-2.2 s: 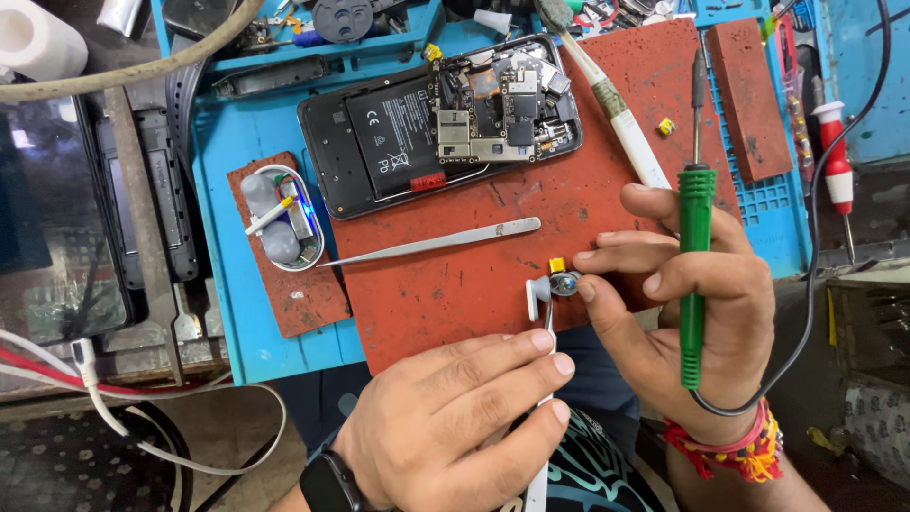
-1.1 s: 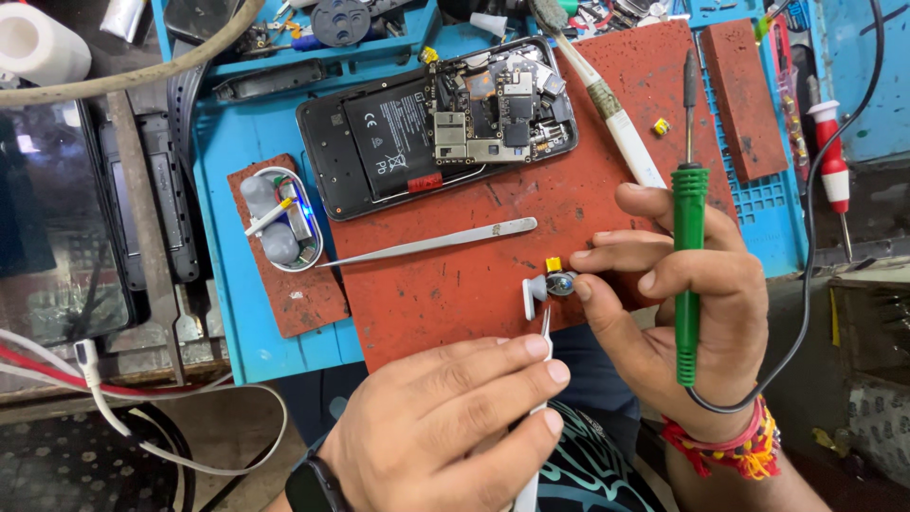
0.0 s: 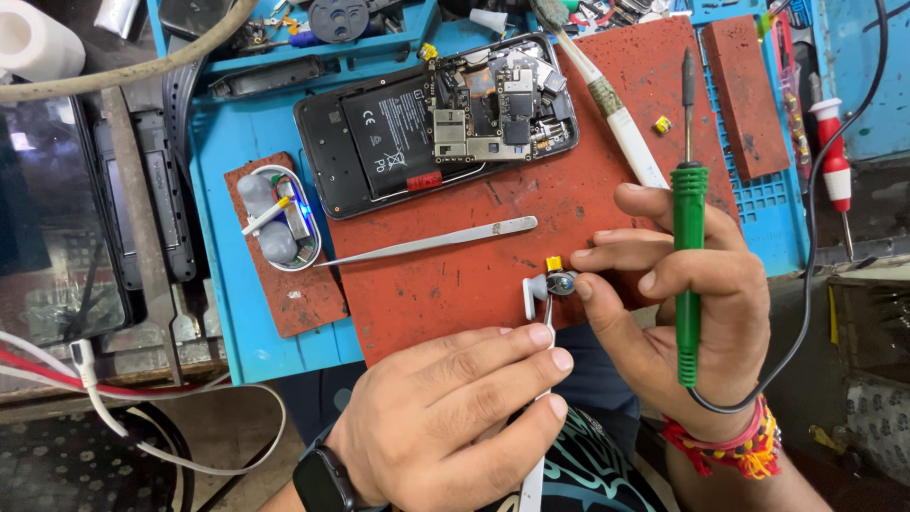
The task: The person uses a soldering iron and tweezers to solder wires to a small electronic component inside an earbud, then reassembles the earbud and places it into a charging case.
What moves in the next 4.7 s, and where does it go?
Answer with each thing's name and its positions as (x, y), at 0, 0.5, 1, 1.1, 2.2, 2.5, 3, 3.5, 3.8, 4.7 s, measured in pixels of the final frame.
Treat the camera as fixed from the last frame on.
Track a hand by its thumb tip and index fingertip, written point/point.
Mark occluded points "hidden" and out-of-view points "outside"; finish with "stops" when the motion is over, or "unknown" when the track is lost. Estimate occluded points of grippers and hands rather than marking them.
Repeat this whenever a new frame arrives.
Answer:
green soldering iron: (690, 220) (689, 221) (690, 220) (690, 221) (699, 232) (699, 225) (697, 217) (779, 320) (708, 403) (654, 401)
curved-tip metal tweezers: (540, 405) (538, 402) (517, 409) (515, 409) (521, 415) (524, 414) (527, 407) stops
left hand: (537, 417)/(550, 397) (534, 408)/(546, 393) (533, 418)/(529, 376) (531, 407)/(530, 374) (529, 397)/(539, 369) (531, 391)/(542, 366) (535, 379)/(544, 356) (537, 368)/(552, 345) stops
right hand: (586, 279)/(661, 263) (584, 277)/(659, 261) (587, 279)/(662, 261) (587, 278)/(660, 262) (605, 281)/(678, 267) (595, 274)/(672, 258) (597, 270)/(672, 247) (737, 370)/(770, 316) (670, 388)/(713, 385) (616, 387)/(669, 407)

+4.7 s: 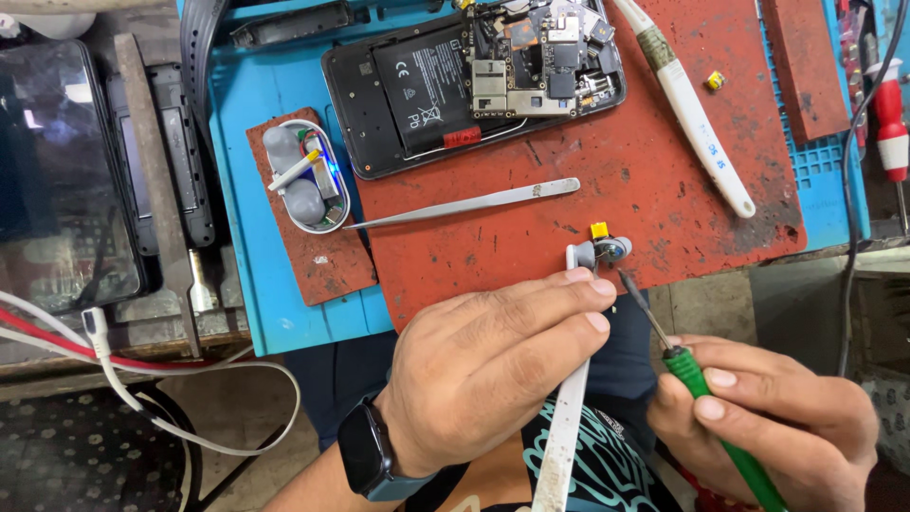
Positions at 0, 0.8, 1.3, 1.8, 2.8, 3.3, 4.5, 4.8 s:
green soldering iron: (697, 387) (683, 380) (680, 376) (702, 388) (703, 224) (702, 223) (829, 335) (760, 373)
curved-tip metal tweezers: (573, 387) (570, 387) (571, 384) (571, 383) (561, 372) (561, 371) (559, 387) (557, 382)
left hand: (577, 347)/(600, 321) (579, 341)/(598, 321) (583, 343)/(596, 320) (582, 334)/(598, 315) (586, 332)/(585, 307) (583, 341)/(587, 308) (577, 356)/(579, 319) (579, 344)/(579, 311)
right hand: (654, 372)/(714, 393) (637, 361)/(697, 382) (638, 355)/(694, 376) (660, 370)/(735, 391) (632, 258)/(659, 213) (635, 259)/(651, 216) (781, 359)/(812, 316) (721, 356)/(751, 370)

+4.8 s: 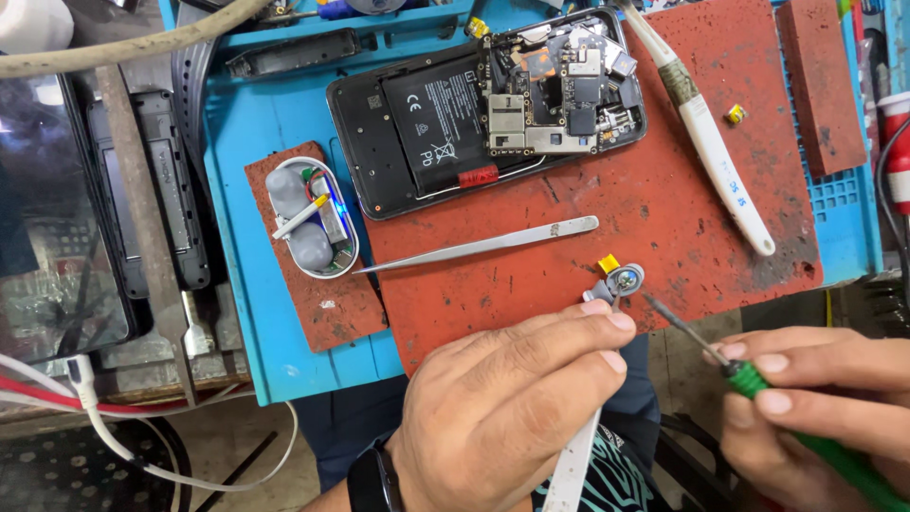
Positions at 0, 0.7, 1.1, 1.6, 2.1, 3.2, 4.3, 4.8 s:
green soldering iron: (768, 398) (746, 394) (744, 389) (737, 391) stops
right hand: (728, 380)/(760, 396) (705, 382)/(755, 383) (703, 371)/(758, 381) (698, 383)/(738, 395) (680, 399)/(721, 413) stops

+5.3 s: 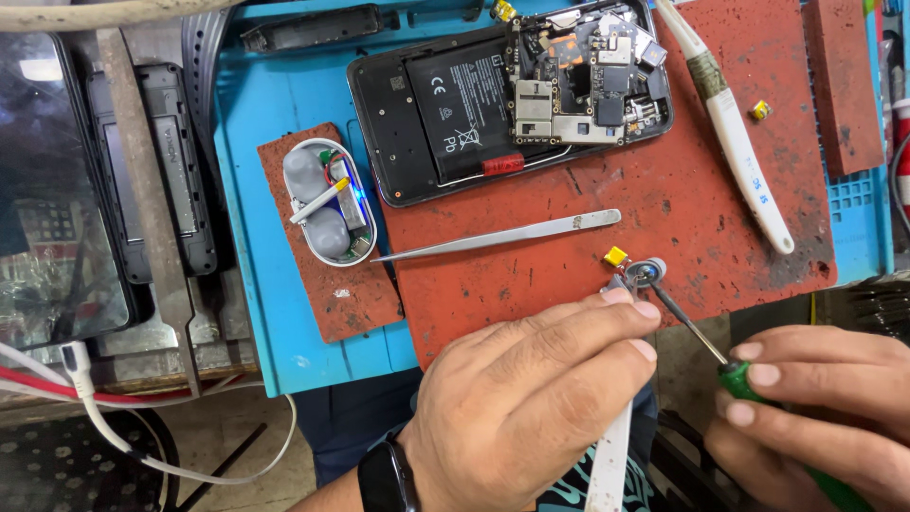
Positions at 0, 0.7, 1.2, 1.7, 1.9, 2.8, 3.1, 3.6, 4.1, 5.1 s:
green soldering iron: (754, 394) (838, 325) (779, 292) (774, 286) (761, 286) hidden hidden hidden hidden hidden
curved-tip metal tweezers: (617, 415) (618, 421) (623, 416) (620, 431) (567, 434) (471, 289) (480, 290) (510, 297) (473, 291) (473, 291)
opened grey earbud with wired yellow battery: (634, 276) (635, 278) (634, 281) (639, 282) (623, 285) (618, 300) (618, 300) (618, 300) (615, 292) (625, 318)
left hand: (616, 389)/(634, 351) (610, 387)/(632, 356) (616, 384)/(633, 357) (616, 378)/(630, 356) (606, 374)/(596, 355) (444, 334)/(438, 282) (450, 326)/(451, 275) (514, 327)/(522, 288) (625, 345)/(604, 287) (617, 340)/(619, 298)
right hand: (708, 391)/(748, 412) (708, 329)/(806, 319) (647, 297)/(753, 278) (649, 291)/(754, 275) (639, 295)/(742, 274) outside outside outside outside (658, 375)/(664, 332)

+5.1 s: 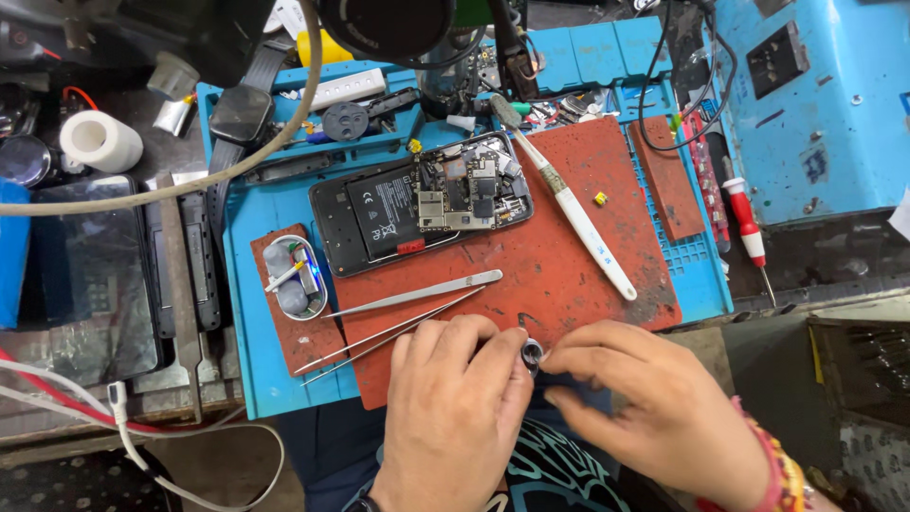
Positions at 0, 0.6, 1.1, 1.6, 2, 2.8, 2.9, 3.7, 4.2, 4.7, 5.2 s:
opened grey earbud with wired yellow battery: (530, 353) (555, 373) (567, 398) (578, 415) (583, 447) (582, 432) (572, 416) (551, 426) (524, 420) stops
left hand: (524, 370)/(519, 336) (557, 409)/(558, 377) (564, 428)/(562, 411) (563, 436)/(571, 428) (573, 444)/(588, 409) (549, 438)/(572, 423) (561, 452)/(562, 429) (554, 457)/(557, 408) (547, 444)/(521, 422) (548, 439)/(542, 413) (555, 449)/(542, 416)
right hand: (562, 399)/(555, 361) (574, 387)/(601, 376) (612, 424)/(626, 369) (609, 453)/(620, 410) (608, 458)/(641, 422) (604, 450)/(642, 416) (608, 445)/(647, 415) (610, 432)/(648, 408) (584, 430)/(616, 412) (598, 411)/(620, 376) (597, 414)/(639, 390)

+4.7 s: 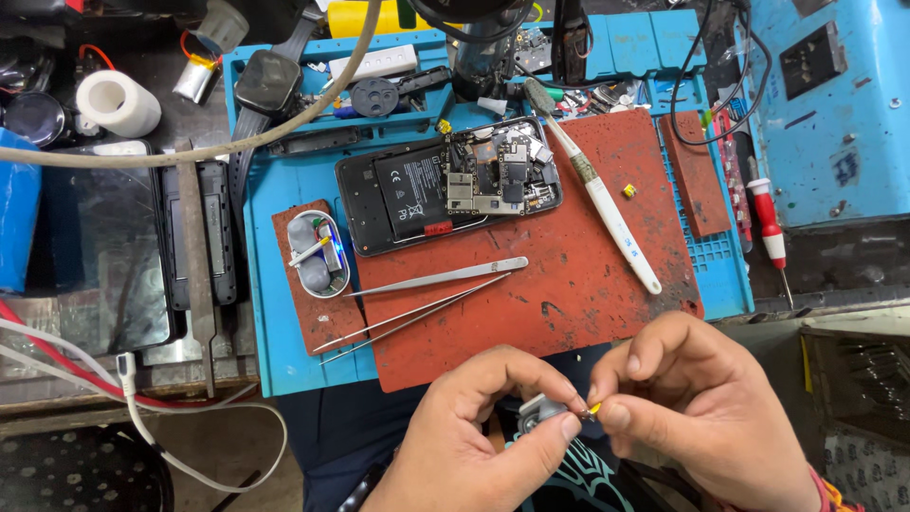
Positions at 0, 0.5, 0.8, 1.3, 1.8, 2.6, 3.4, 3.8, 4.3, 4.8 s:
opened grey earbud with wired yellow battery: (547, 412) (548, 414) (548, 419) (549, 401) (576, 396) (576, 409) (590, 420) (586, 417) (576, 423) (566, 425)
left hand: (571, 432)/(566, 405) (579, 442)/(565, 408) (581, 448)/(572, 412) (574, 435)/(562, 390) (556, 413)/(566, 371) (547, 408)/(572, 378) (565, 434)/(573, 424) (565, 433)/(568, 421) (560, 439)/(563, 411) (555, 445)/(558, 401)
right hand: (618, 406)/(642, 372) (618, 409)/(661, 387) (617, 415)/(664, 397) (613, 412)/(665, 405) (621, 394)/(673, 377) (616, 427)/(687, 411) (607, 440)/(662, 399) (603, 433)/(669, 411) (596, 434)/(662, 415) (586, 434)/(654, 419)

